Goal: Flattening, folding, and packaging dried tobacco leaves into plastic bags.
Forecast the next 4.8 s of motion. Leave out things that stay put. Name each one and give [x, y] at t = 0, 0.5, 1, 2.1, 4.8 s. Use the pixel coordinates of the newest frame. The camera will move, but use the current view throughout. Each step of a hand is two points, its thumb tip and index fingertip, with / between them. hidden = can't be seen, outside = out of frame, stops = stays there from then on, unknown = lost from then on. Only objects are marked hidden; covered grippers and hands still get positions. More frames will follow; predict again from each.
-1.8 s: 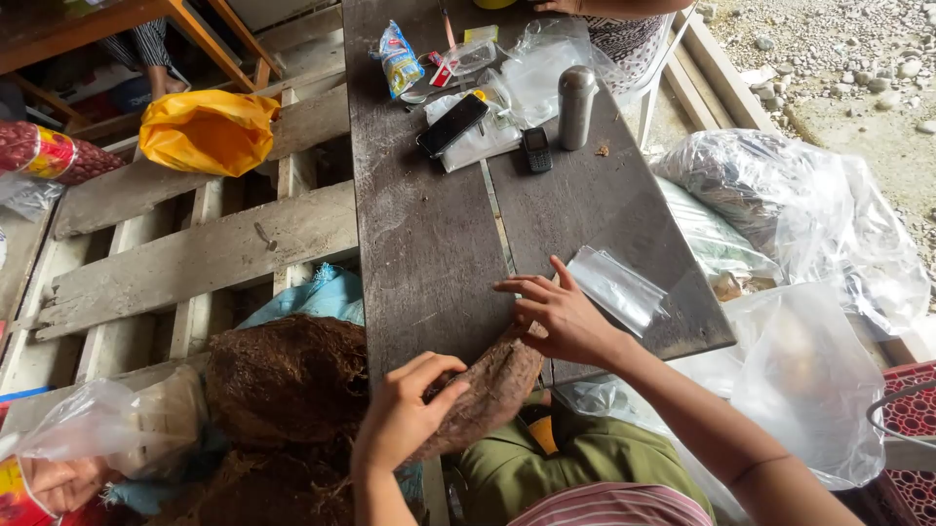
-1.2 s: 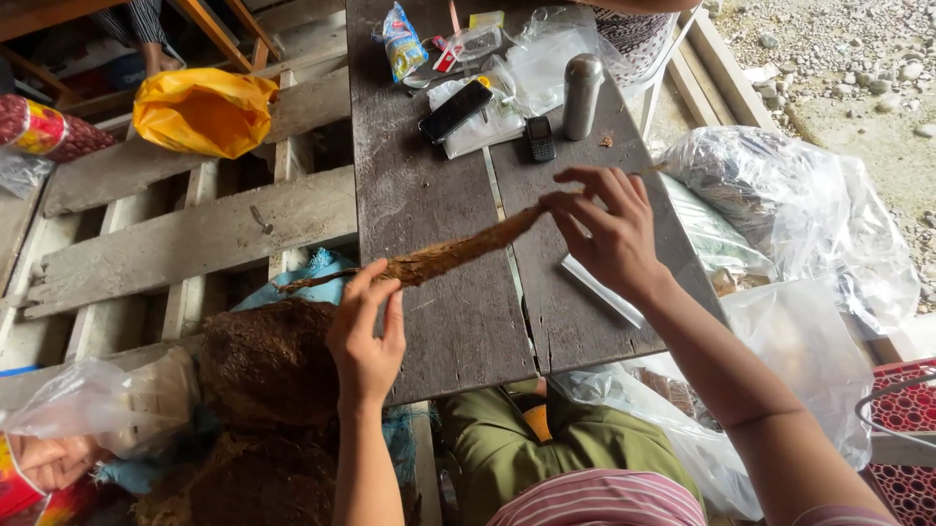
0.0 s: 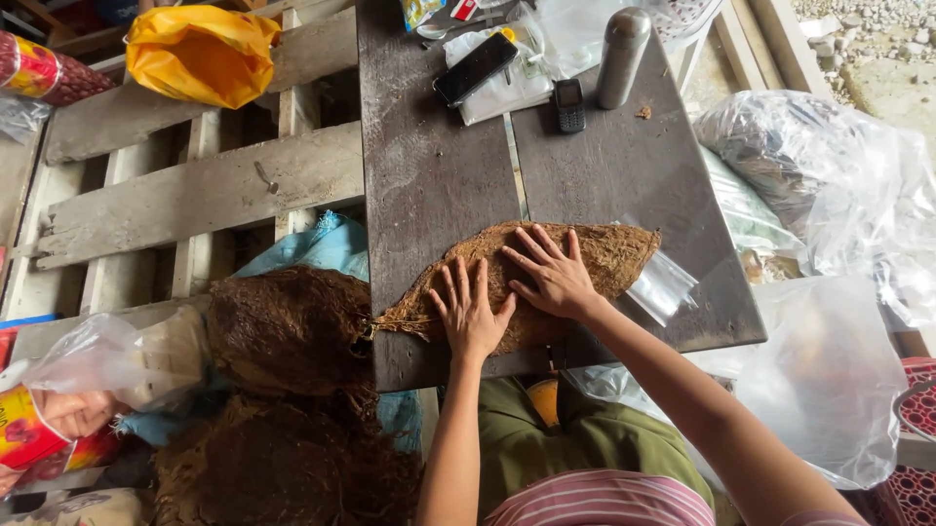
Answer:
left hand: [515, 296]/[483, 261] [477, 291]/[453, 265] [446, 289]/[426, 268] [346, 475]/[333, 497] unknown
right hand: [511, 285]/[501, 248] [510, 291]/[503, 244] [540, 276]/[539, 236] [566, 269]/[565, 239] [583, 269]/[588, 233]

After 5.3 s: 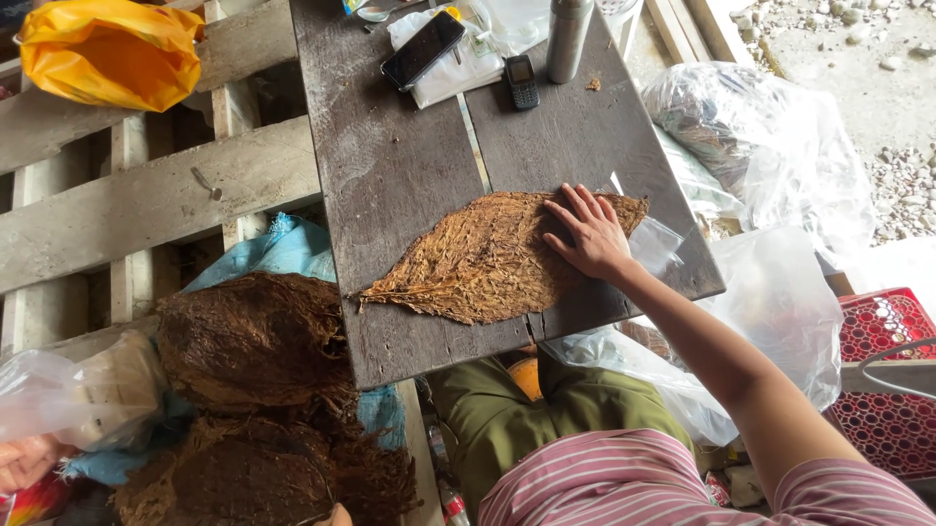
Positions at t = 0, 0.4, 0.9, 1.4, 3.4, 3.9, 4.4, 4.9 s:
right hand: [545, 239]/[544, 202] [545, 238]/[545, 202] [540, 237]/[539, 199] [536, 237]/[536, 200] [542, 237]/[542, 200] [542, 237]/[543, 200] [540, 233]/[541, 197] [537, 256]/[533, 224]

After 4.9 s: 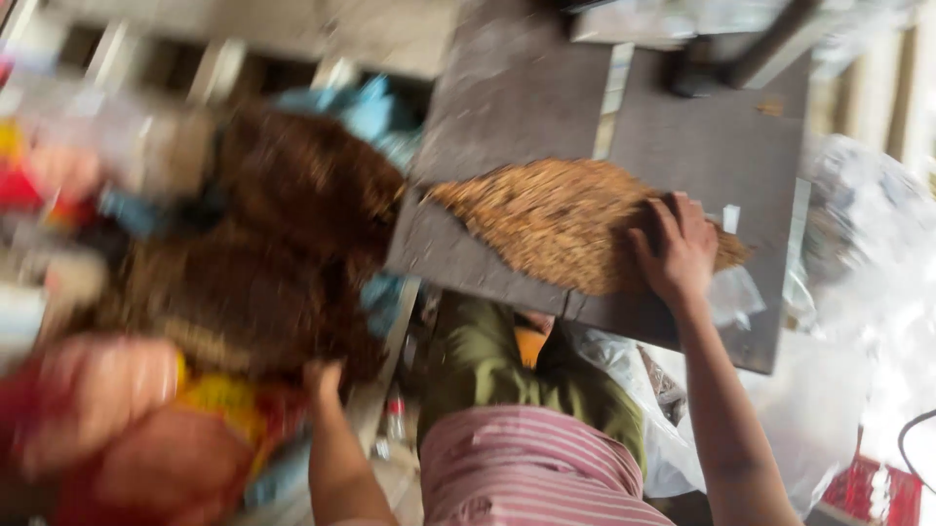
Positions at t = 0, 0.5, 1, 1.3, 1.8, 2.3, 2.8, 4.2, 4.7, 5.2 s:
left hand: [352, 349]/[332, 355] [351, 395]/[351, 394] [336, 336]/[303, 330] [374, 332]/[385, 333] [335, 261]/[331, 255] [348, 236]/[339, 236] [317, 327]/[294, 337] [291, 179]/[278, 180] [307, 328]/[295, 331] [305, 322]/[299, 328]
right hand: [635, 231]/[653, 198] [614, 221]/[631, 195] [621, 228]/[637, 201] [618, 228]/[640, 201] [617, 227]/[639, 198] [618, 226]/[640, 197] [612, 222]/[631, 196] [611, 218]/[628, 192] unknown

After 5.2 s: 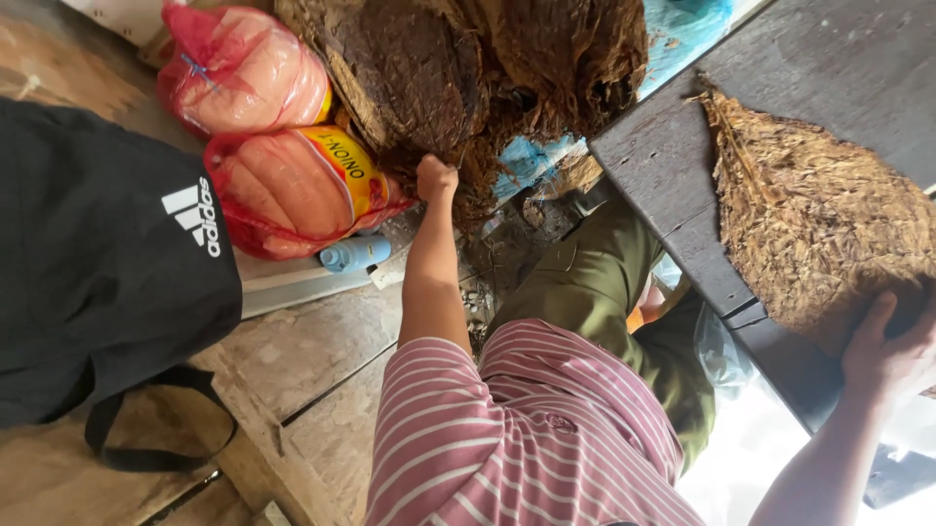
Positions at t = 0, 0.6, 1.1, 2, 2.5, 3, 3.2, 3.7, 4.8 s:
dark-sided dried tobacco leaf with holes: [409, 80] [413, 70] [434, 99] [746, 81] outside outside outside outside outside
left hand: [450, 165]/[439, 167] [406, 119]/[417, 128] [475, 152]/[480, 148] [657, 120]/[697, 119] [742, 224]/[780, 239] outside [848, 123]/[889, 134] [766, 138]/[804, 154] [822, 289]/[881, 245]
right hand: [892, 296]/[935, 279] [904, 312]/outside [904, 317]/outside outside outside unknown

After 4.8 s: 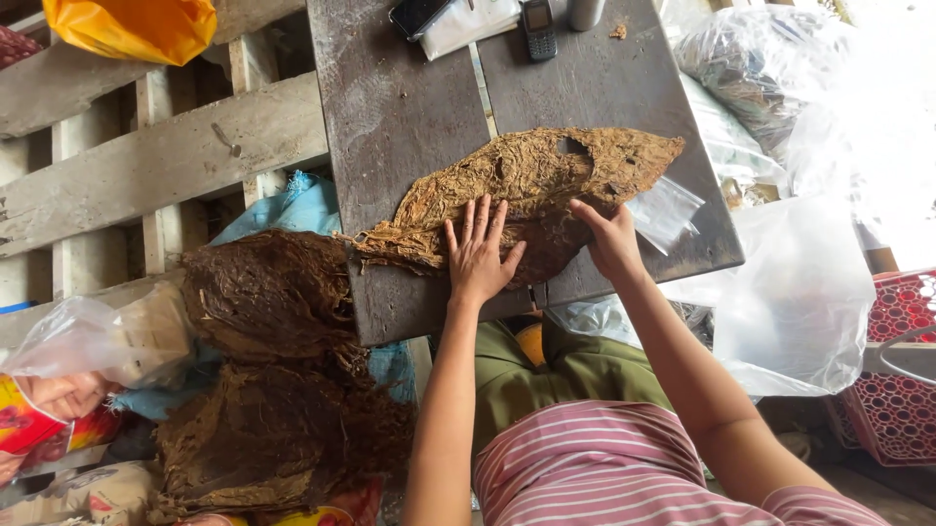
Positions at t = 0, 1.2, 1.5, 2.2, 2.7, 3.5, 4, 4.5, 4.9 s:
golden-brown dried tobacco leaf: [515, 251] [486, 240] [476, 221] [447, 245] [481, 223] [490, 225] [474, 284] [469, 285] [466, 280]
dark-sided dried tobacco leaf with holes: [534, 187] [476, 208] [449, 204] [441, 211] hidden hidden hidden hidden hidden
left hand: [525, 244]/[505, 201] [503, 231]/[504, 191] [481, 207]/[457, 210] [440, 268]/[414, 260] [474, 243]/[450, 216] [502, 256]/[511, 223] [485, 275]/[463, 247] [490, 291]/[486, 268] [473, 299]/[480, 293]
right hand: [573, 207]/[585, 196] [555, 219]/[546, 172] [504, 268]/[483, 204] [486, 231]/[490, 187] [482, 258]/[464, 229] [490, 253]/[492, 254] [456, 227]/[445, 234] [464, 246]/[448, 231] [465, 251]/[444, 230]

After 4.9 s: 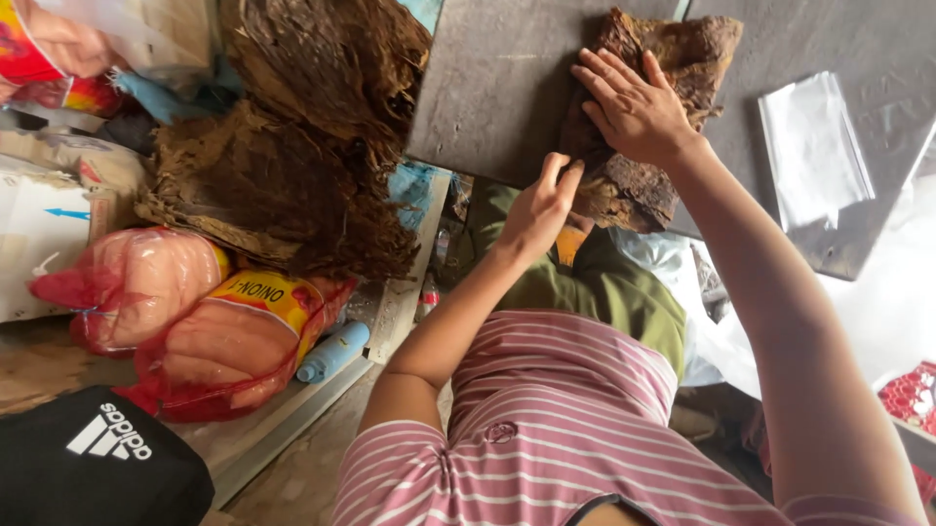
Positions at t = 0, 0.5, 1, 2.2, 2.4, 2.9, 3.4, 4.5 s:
golden-brown dried tobacco leaf: [643, 139] [656, 136] [653, 109] [665, 51] [662, 48] [667, 39] [661, 24] [658, 4]
left hand: [577, 168]/[576, 165] [580, 164]/[609, 165] [609, 89]/[604, 89] [633, 10]/[615, 21] outside/[612, 8] outside outside outside
right hand: [584, 107]/[574, 66] [615, 87]/[597, 60] [766, 13]/[721, 0] outside/[737, 22] outside/[741, 20] outside/[741, 4] outside [691, 5]/outside

